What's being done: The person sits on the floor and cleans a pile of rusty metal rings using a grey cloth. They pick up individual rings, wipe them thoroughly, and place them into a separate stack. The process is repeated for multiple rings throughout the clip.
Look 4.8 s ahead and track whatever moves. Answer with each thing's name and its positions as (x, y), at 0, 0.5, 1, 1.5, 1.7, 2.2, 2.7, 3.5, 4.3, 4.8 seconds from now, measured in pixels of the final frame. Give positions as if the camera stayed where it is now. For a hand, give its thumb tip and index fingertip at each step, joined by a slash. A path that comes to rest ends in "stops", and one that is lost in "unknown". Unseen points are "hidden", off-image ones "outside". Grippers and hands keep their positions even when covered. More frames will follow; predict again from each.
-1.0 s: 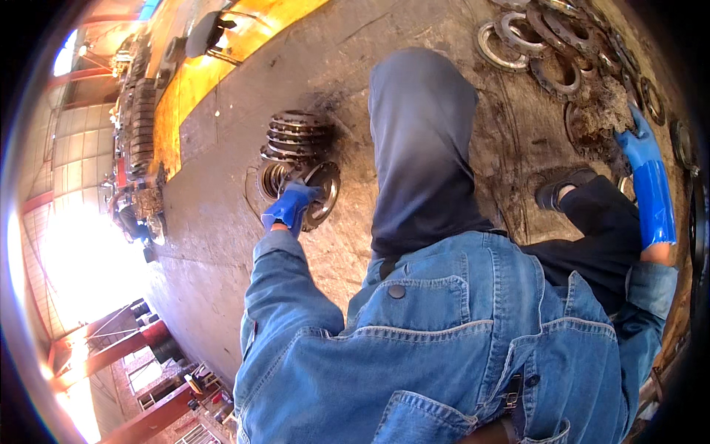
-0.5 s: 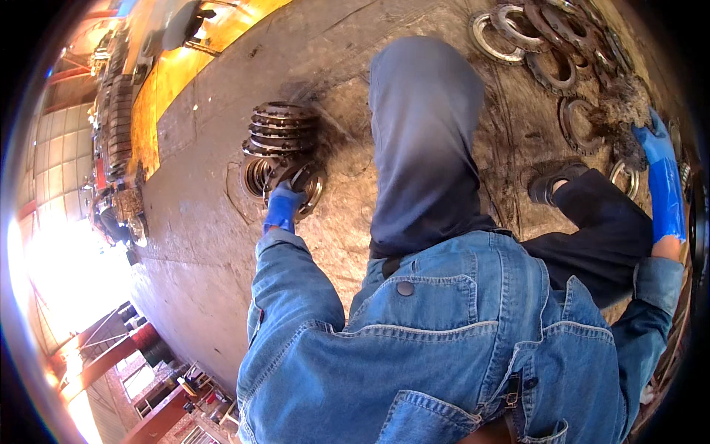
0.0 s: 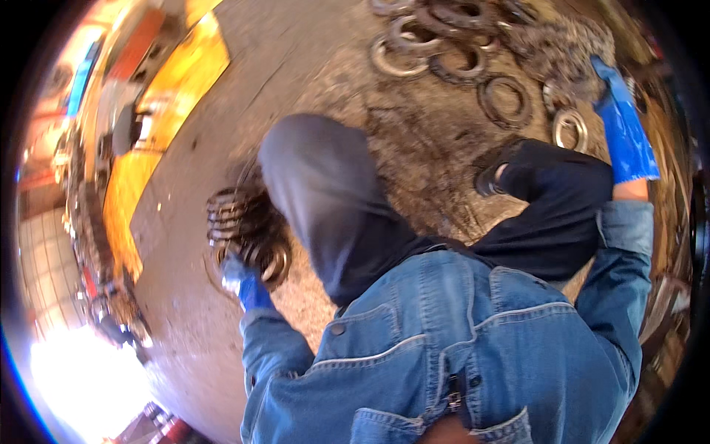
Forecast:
grey dirty cloth: (560, 53) (590, 61) (621, 94) (610, 96) (599, 68) (490, 97) (399, 113) (401, 114) (399, 120) (398, 129)
rusty brown metal ring: (414, 36) (414, 36) (429, 32) (428, 39) (411, 39) (408, 123) (395, 119) stops
left hand: (249, 262)/(229, 246) (247, 58)/(234, 43) (416, 51)/(423, 39) (431, 58)/(425, 51) (417, 53)/(405, 47) (411, 101)/(406, 112) (379, 98)/(376, 101) (370, 97)/(371, 105) (369, 89)/(373, 101) (381, 94)/(375, 101)
right hand: (596, 58)/(591, 53) (614, 77)/(597, 59) (642, 117)/(629, 99) (637, 129)/(622, 111) (633, 111)/(614, 84) (495, 94)/(495, 89) (404, 130)/(393, 119) (409, 113)/(400, 110) (420, 123)/(410, 107) (414, 144)/(406, 140)

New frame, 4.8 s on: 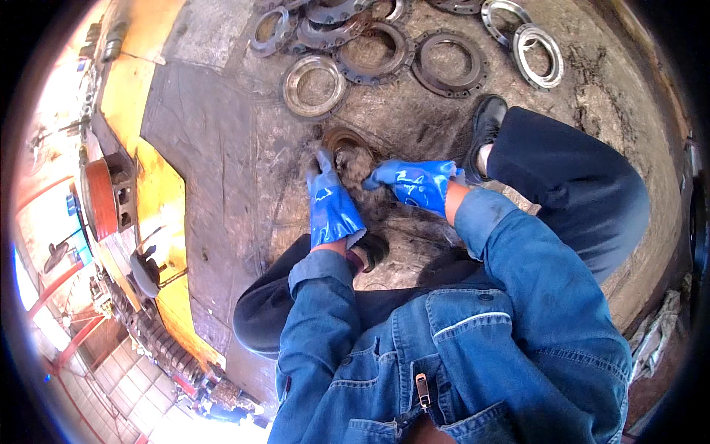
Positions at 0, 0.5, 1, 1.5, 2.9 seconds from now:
grey dirty cloth: (357, 175) (424, 111) (348, 138) (391, 170) (361, 174)
rusty brown metal ring: (348, 163) (384, 153) (365, 163) (352, 160) (350, 165)
left hand: (322, 148)/(324, 150) (379, 170)/(368, 149) (317, 148)/(341, 140) (299, 152)/(322, 146) (318, 151)/(328, 154)
right hand: (379, 185)/(371, 179) (422, 122)/(423, 99) (352, 155)/(349, 123) (409, 187)/(400, 163) (372, 178)/(365, 167)

